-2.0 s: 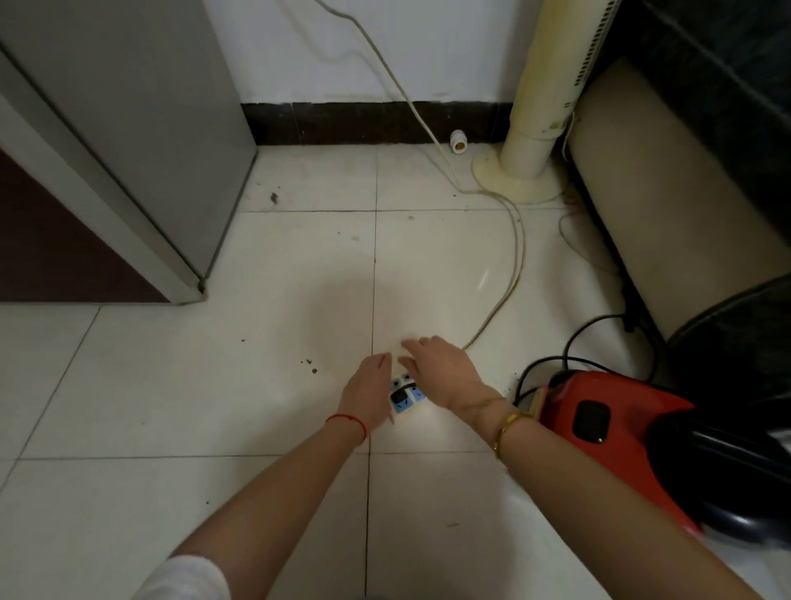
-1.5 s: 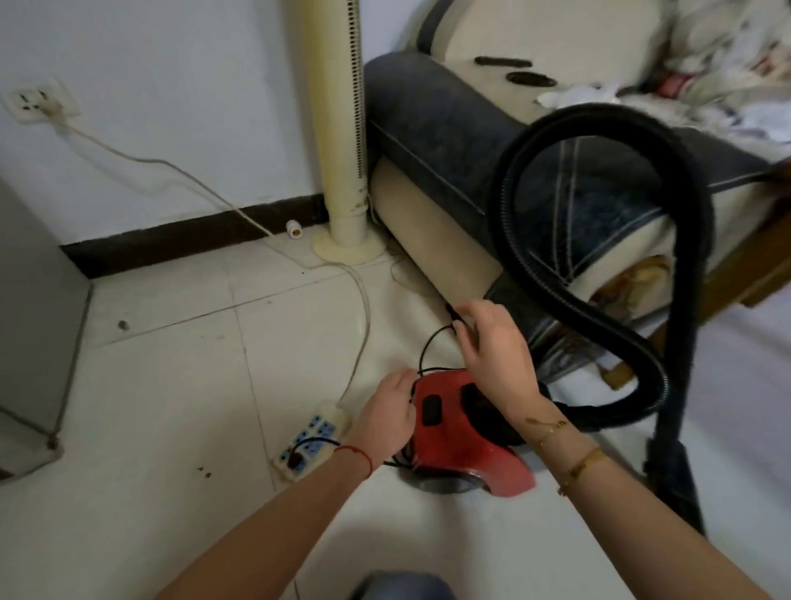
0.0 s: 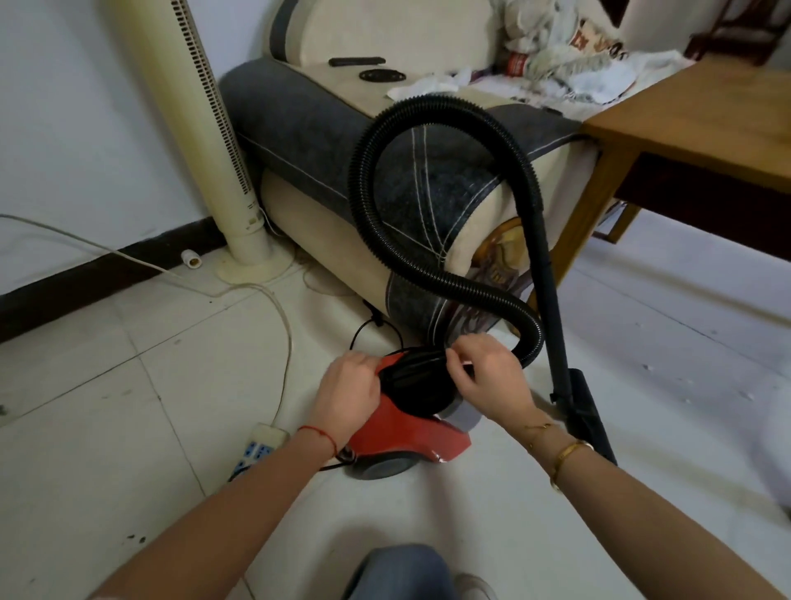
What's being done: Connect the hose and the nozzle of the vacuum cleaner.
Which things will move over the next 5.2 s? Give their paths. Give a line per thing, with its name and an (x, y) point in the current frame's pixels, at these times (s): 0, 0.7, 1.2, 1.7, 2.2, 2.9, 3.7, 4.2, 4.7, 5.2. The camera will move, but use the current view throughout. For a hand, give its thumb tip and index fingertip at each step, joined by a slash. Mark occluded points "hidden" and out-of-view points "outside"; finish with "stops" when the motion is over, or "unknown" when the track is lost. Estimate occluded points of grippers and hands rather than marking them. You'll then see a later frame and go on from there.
black vacuum hose with wand and floor nozzle: (541, 272) (561, 273) (558, 271) (551, 299) (599, 328) (646, 327) (634, 335) (683, 336) (667, 332) (632, 336)
left hand: (368, 371)/(377, 366) (534, 251)/(565, 218) (535, 243)/(533, 236) (524, 284)/(518, 264) (568, 315)/(561, 308) (609, 324)/(605, 315) (604, 330)/(597, 319) (651, 334)/(646, 322) (642, 327)/(635, 315) (605, 339)/(600, 318)
right hand: (451, 350)/(457, 362) (548, 302)/(560, 286) (534, 304)/(541, 290) (537, 329)/(539, 316) (583, 344)/(581, 329) (626, 335)/(625, 327) (597, 341)/(605, 336) (663, 342)/(663, 334) (644, 339)/(647, 331) (610, 343)/(616, 338)

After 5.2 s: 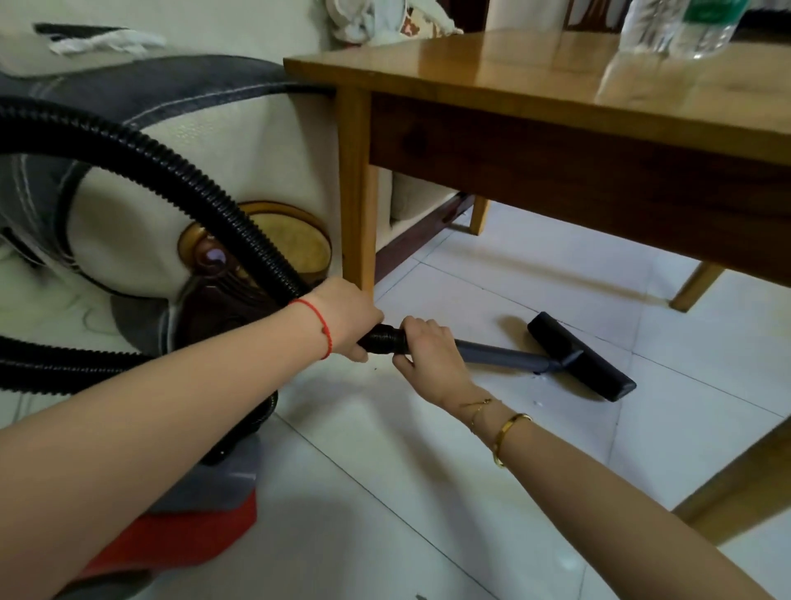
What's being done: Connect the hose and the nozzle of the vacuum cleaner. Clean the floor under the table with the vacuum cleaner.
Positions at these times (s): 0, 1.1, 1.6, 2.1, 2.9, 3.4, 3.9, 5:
black vacuum hose with wand and floor nozzle: (388, 339) (537, 346) (446, 342) (421, 333) (516, 311) (449, 318) (352, 338) (420, 289)
left hand: (372, 347)/(370, 319) (527, 344)/(514, 331) (440, 344)/(425, 327) (413, 333)/(397, 318) (508, 314)/(493, 306) (443, 317)/(427, 307) (336, 342)/(323, 325) (409, 293)/(395, 284)
right hand: (398, 349)/(404, 342) (544, 352)/(545, 341) (450, 349)/(452, 338) (422, 340)/(427, 331) (512, 318)/(512, 309) (450, 325)/(452, 318) (342, 352)/(352, 338) (416, 303)/(418, 292)

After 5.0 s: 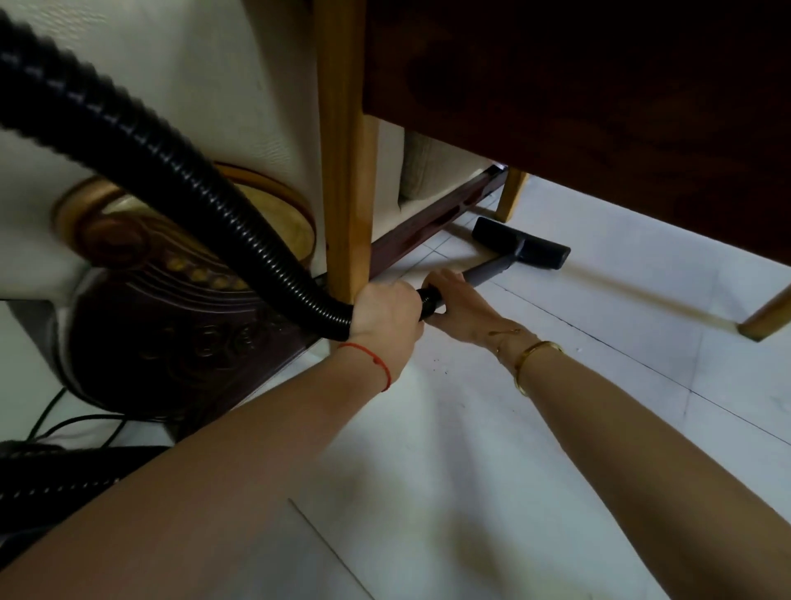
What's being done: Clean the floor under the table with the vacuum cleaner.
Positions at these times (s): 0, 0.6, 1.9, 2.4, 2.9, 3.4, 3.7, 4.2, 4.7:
black vacuum hose with wand and floor nozzle: (429, 299) (390, 326) (486, 296) (469, 311) (427, 345) (537, 370) (615, 385) (612, 384) (461, 360)
left hand: (413, 306)/(395, 291) (376, 335)/(354, 313) (477, 298)/(458, 279) (460, 316)/(438, 293) (422, 349)/(397, 318) (541, 379)/(513, 338) (611, 385)/(586, 353) (604, 387)/(580, 356) (453, 369)/(431, 335)
right hand: (423, 314)/(426, 300) (398, 337)/(398, 320) (486, 305)/(481, 268) (468, 322)/(469, 300) (435, 356)/(445, 345) (541, 383)/(550, 369) (617, 397)/(625, 380) (607, 389)/(615, 377) (460, 369)/(465, 351)

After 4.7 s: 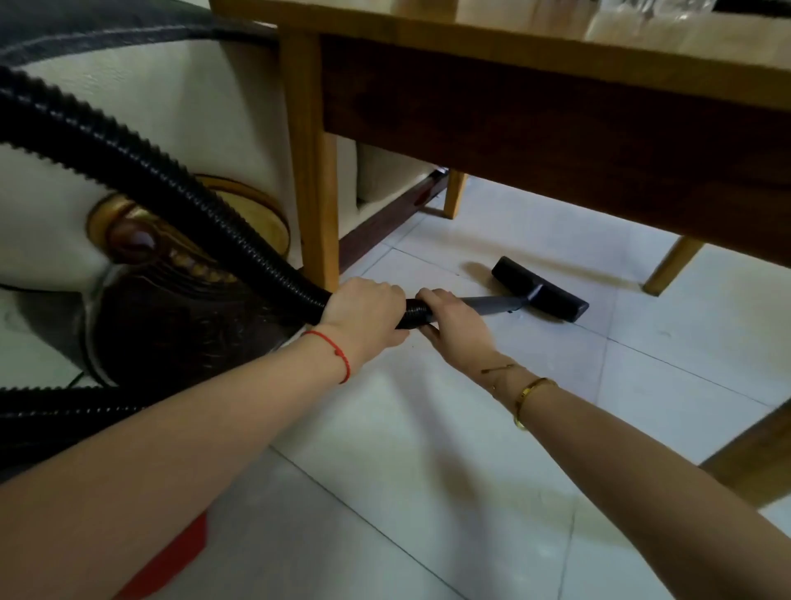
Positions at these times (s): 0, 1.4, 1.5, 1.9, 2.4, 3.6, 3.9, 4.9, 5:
black vacuum hose with wand and floor nozzle: (418, 312) (497, 292) (503, 292) (471, 297) (360, 318) (377, 302) (409, 283) (375, 300) (381, 301)
left hand: (411, 314)/(392, 292) (487, 289)/(475, 281) (492, 291)/(481, 284) (464, 297)/(449, 287) (354, 322)/(336, 303) (353, 305)/(343, 291) (389, 287)/(380, 271) (357, 301)/(348, 277) (365, 300)/(357, 277)
right hand: (419, 322)/(421, 308) (489, 295)/(490, 283) (495, 300)/(495, 285) (463, 306)/(460, 288) (364, 333)/(352, 314) (384, 313)/(379, 301) (415, 288)/(409, 279) (377, 309)/(390, 294) (384, 311)/(398, 296)

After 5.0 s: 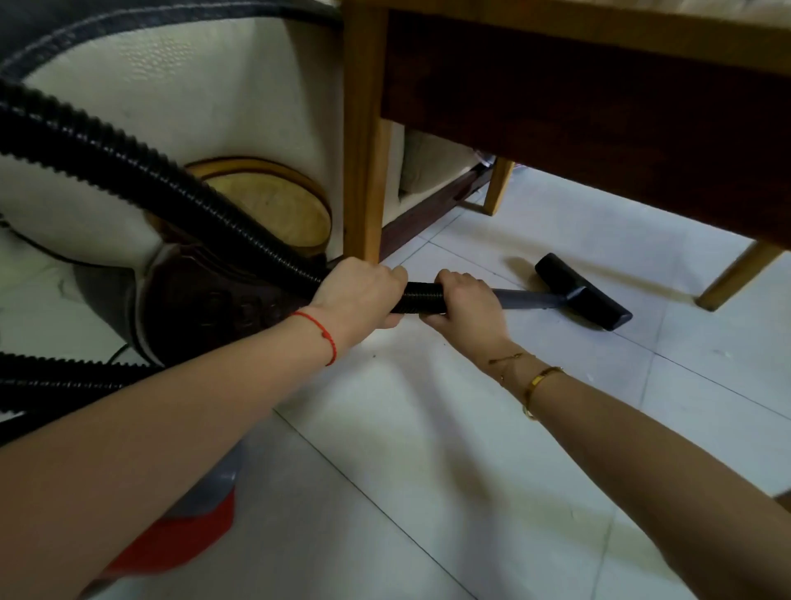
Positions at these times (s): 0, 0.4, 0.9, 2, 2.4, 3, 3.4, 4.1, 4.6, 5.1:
black vacuum hose with wand and floor nozzle: (423, 298) (500, 308) (584, 329) (361, 313) (417, 300) (469, 287) (436, 306) (457, 308) (545, 302) (508, 308)
left hand: (408, 296)/(401, 272) (483, 302)/(479, 280) (556, 321)/(551, 304) (342, 321)/(330, 298) (401, 302)/(391, 283) (455, 293)/(442, 280) (419, 312)/(405, 295) (441, 309)/(431, 287) (527, 303)/(517, 290) (489, 306)/(480, 288)
right hand: (423, 309)/(440, 294) (498, 318)/(519, 308) (581, 340)/(592, 329) (358, 328)/(365, 311) (417, 312)/(420, 298) (462, 294)/(468, 281) (436, 316)/(440, 303) (459, 313)/(463, 302) (539, 314)/(545, 296) (506, 319)/(517, 305)

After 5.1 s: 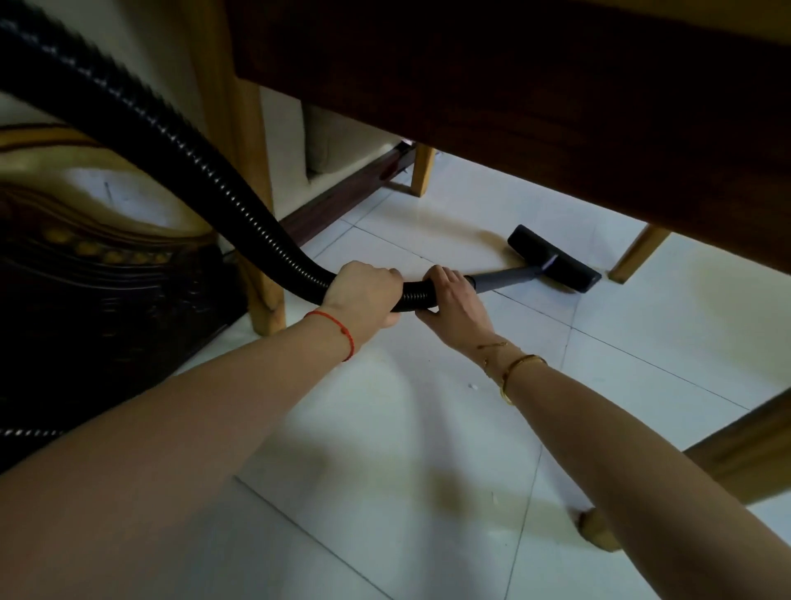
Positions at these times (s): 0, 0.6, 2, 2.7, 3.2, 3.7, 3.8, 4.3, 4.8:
black vacuum hose with wand and floor nozzle: (419, 294) (345, 301) (399, 317) (287, 321) (412, 298) (430, 279) (419, 281) (317, 301) (233, 325)
left hand: (395, 294)/(386, 274) (323, 299)/(314, 272) (375, 318)/(367, 294) (261, 330)/(245, 307) (392, 304)/(383, 291) (409, 288)/(398, 280) (398, 290)/(385, 281) (293, 311)/(276, 294) (205, 332)/(190, 307)
right hand: (419, 305)/(430, 290) (349, 313)/(372, 302) (401, 324)/(411, 313) (291, 323)/(299, 316) (405, 310)/(412, 292) (427, 290)/(429, 273) (415, 292)/(417, 276) (317, 316)/(321, 296) (220, 344)/(225, 313)

